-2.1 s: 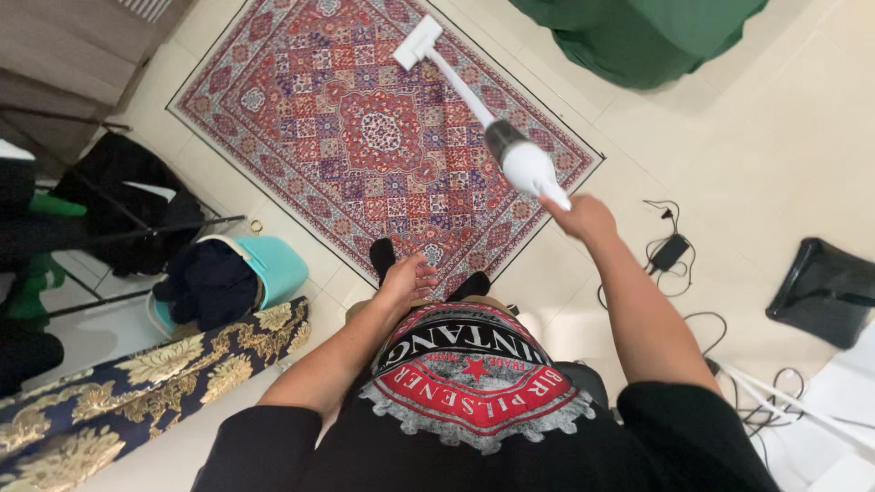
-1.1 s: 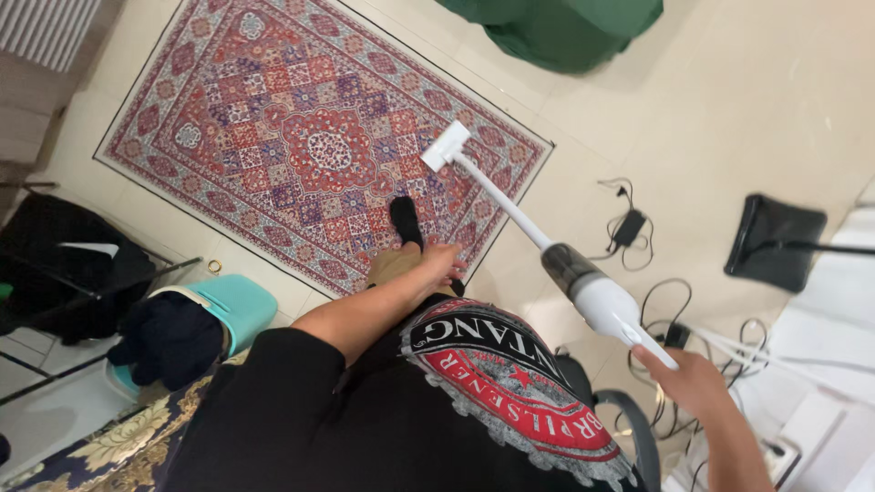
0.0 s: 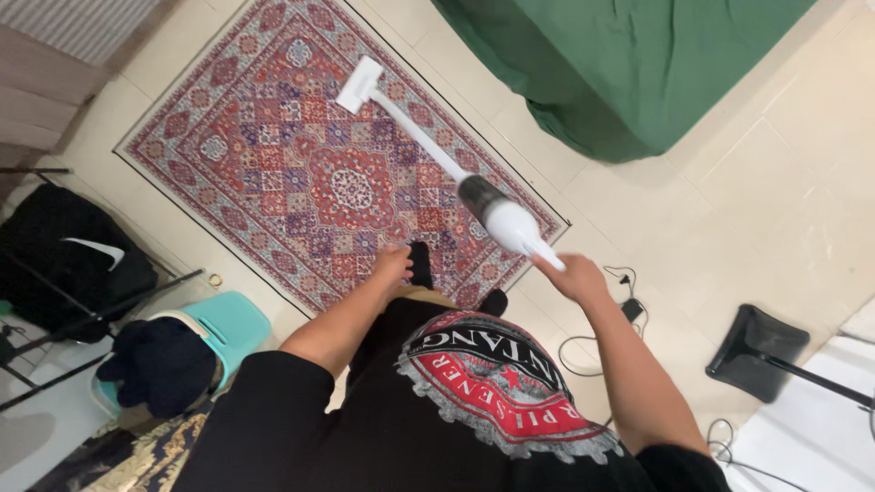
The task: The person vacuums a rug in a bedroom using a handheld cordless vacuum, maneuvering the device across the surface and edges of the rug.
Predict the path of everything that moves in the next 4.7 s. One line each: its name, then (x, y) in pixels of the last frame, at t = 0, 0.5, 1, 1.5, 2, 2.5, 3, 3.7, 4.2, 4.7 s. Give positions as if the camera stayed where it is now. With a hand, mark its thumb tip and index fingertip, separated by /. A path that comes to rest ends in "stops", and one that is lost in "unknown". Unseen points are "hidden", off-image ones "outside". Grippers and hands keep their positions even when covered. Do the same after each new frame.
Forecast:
white cordless stick vacuum: (477, 194) (619, 374) (618, 368) (548, 178) (398, 2) outside outside (708, 158) (779, 168) (626, 167)
left hand: (411, 243)/(411, 249) (458, 235)/(453, 245) (454, 235)/(445, 234) (372, 260)/(369, 264) (343, 203)/(344, 208) (413, 270)/(422, 279) (440, 221)/(439, 232) (530, 289)/(518, 290) (610, 236)/(590, 237) (715, 225)/(686, 222)
right hand: (533, 261)/(552, 269) (681, 473)/outside (672, 464)/outside (626, 231)/(638, 263) (471, 68)/(475, 63) outside outside/(491, 27) outside/(873, 214) outside (713, 164)/(713, 194)

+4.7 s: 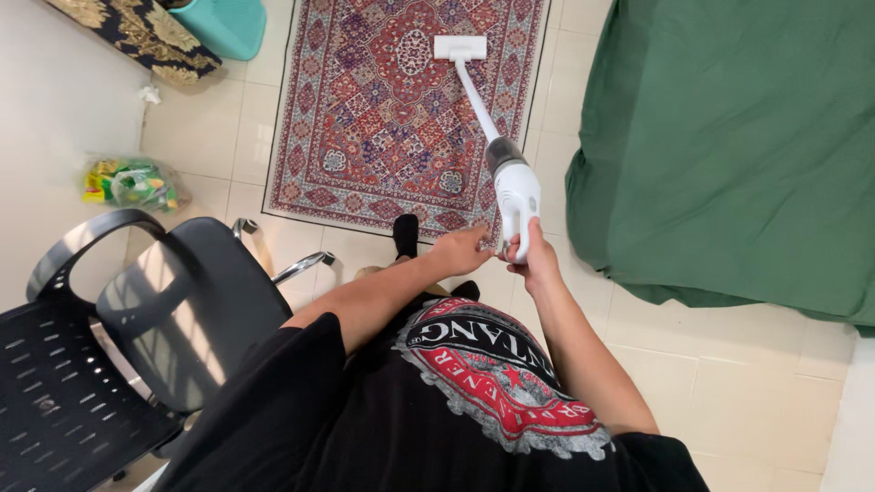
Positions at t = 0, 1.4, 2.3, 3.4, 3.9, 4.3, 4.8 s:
white cordless stick vacuum: (503, 156) (397, 105) (597, 165) (406, 128) (618, 88) (427, 122) (355, 191)
left hand: (491, 255)/(484, 240) (369, 243)/(360, 238) (374, 228)/(365, 233) (392, 292)/(386, 300) (390, 240)/(382, 248) (382, 294)/(374, 302) (389, 315)/(384, 322)
right hand: (537, 222)/(516, 242) (472, 143)/(474, 174) (722, 178)/(740, 207) (493, 120)/(515, 144) (751, 34)/(784, 60) (516, 78)/(543, 97) (431, 178)/(461, 190)

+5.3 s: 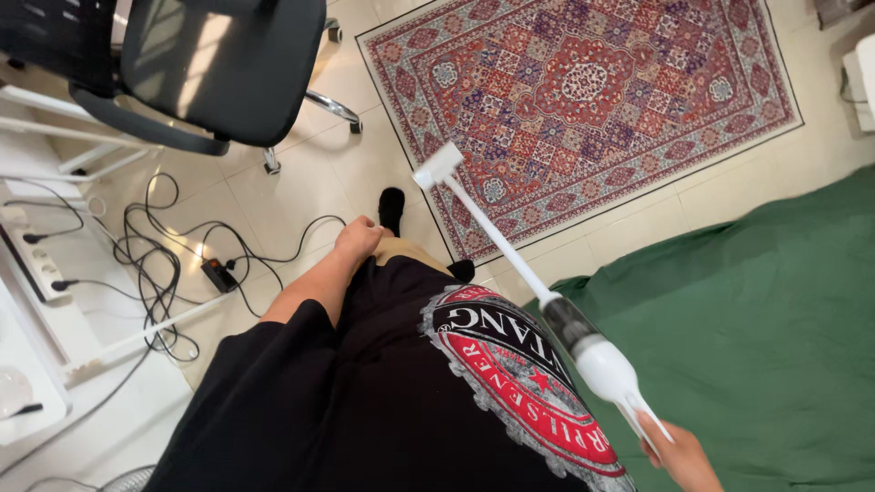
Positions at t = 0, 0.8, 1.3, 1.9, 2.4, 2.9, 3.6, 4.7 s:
white cordless stick vacuum: (565, 321) (424, 157) (466, 314) (419, 322) (459, 112) (474, 110) outside outside
left hand: (380, 229)/(368, 224) (304, 179)/(294, 177) (323, 163)/(314, 157) (374, 145)/(371, 137) (285, 85)/(280, 82) (268, 106)/(260, 109) outside outside
right hand: (640, 413)/(641, 443) (472, 228)/(477, 257) (499, 415)/(496, 447) (408, 419)/(379, 434) (457, 186)/(444, 216) (475, 183)/(467, 219) (478, 54)/(446, 75) outside

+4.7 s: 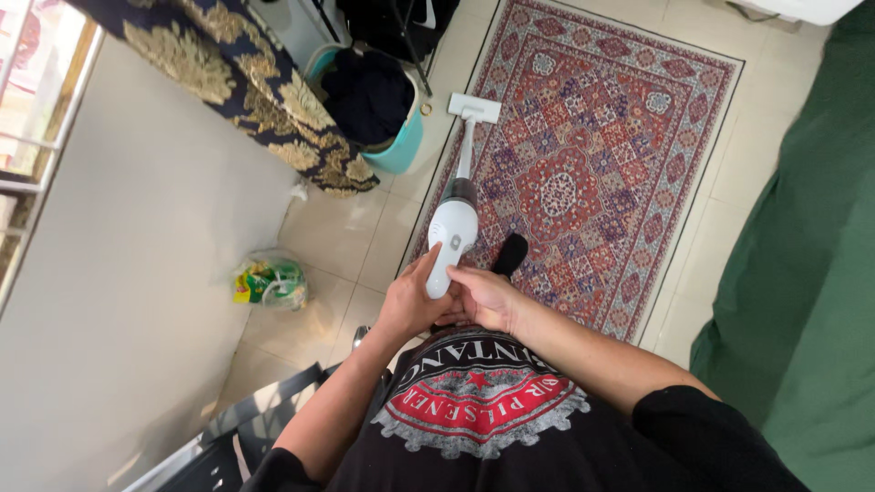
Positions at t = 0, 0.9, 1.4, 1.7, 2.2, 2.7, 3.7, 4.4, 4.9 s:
white cordless stick vacuum: (459, 194) (473, 32) (396, 101) (310, 165) (411, 100) (478, 78) (460, 151) (455, 227) (454, 276)
left hand: (450, 294)/(436, 243) (444, 123)/(440, 73) (351, 187)/(357, 137) (233, 242)/(253, 201) (343, 162)/(370, 129) (441, 162)/(440, 124) (432, 229)/(429, 212) (414, 312)/(410, 292) (436, 371)/(428, 346)
right hand: (453, 268)/(436, 277) (609, 206)/(591, 209) (503, 227)/(500, 232) (493, 204)/(494, 212) (527, 246)/(531, 256) (550, 278)/(554, 288) (580, 222)/(581, 228) (639, 208)/(639, 213) (517, 293)/(515, 285)

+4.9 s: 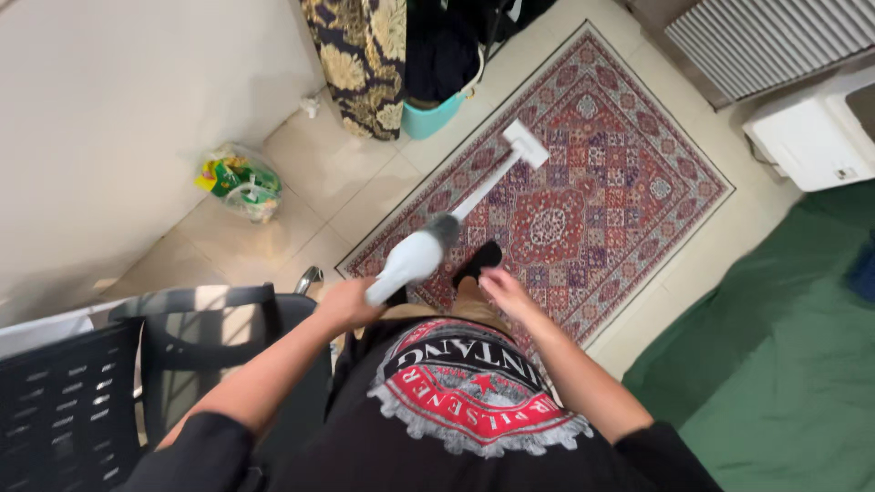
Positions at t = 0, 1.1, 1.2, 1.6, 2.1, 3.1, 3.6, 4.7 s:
white cordless stick vacuum: (442, 231) (362, 260) (393, 242) (436, 217) (298, 269) (436, 194) (314, 304) (587, 333)
left hand: (381, 310)/(383, 284) (288, 342)/(292, 323) (328, 320)/(330, 302) (374, 284)/(379, 265) (198, 350)/(209, 330) (380, 265)/(384, 242) (240, 404)/(248, 369) (678, 425)/(669, 398)
right hand: (485, 278)/(485, 271) (345, 305)/(360, 269) (365, 289)/(389, 253) (401, 259)/(429, 232) (289, 325)/(279, 287) (407, 249)/(415, 225) (307, 350)/(298, 337) (649, 394)/(635, 381)

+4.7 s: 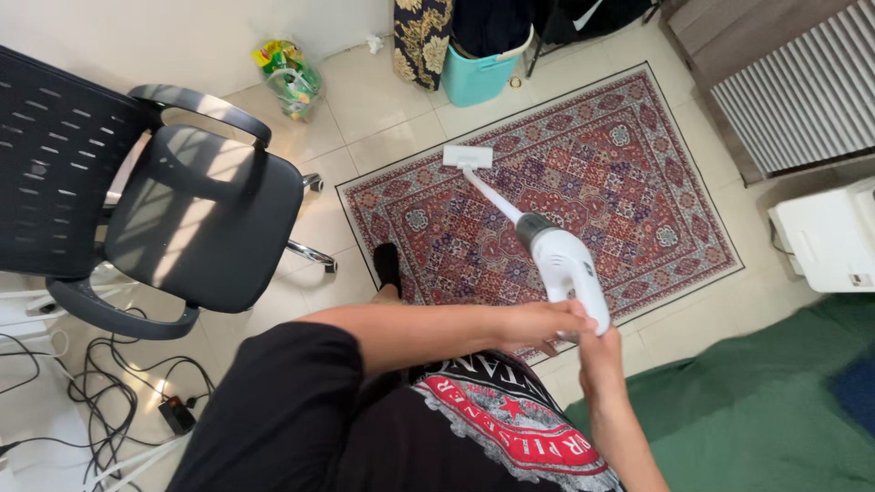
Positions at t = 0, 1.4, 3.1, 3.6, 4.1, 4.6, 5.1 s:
white cordless stick vacuum: (535, 231) (536, 113) (508, 123) (463, 93) (443, 88) (455, 117) (464, 130)
left hand: (590, 322)/(592, 319) (540, 146)/(549, 153) (549, 239)/(581, 210) (515, 155)/(537, 98) (490, 135)/(498, 113) (500, 168)/(511, 152) (516, 168)/(532, 145)
right hand: (574, 315)/(566, 307) (615, 181)/(609, 172) (578, 193)/(581, 190) (522, 173)/(523, 169) (502, 164)/(504, 157) (506, 170)/(507, 176) (535, 170)/(533, 175)

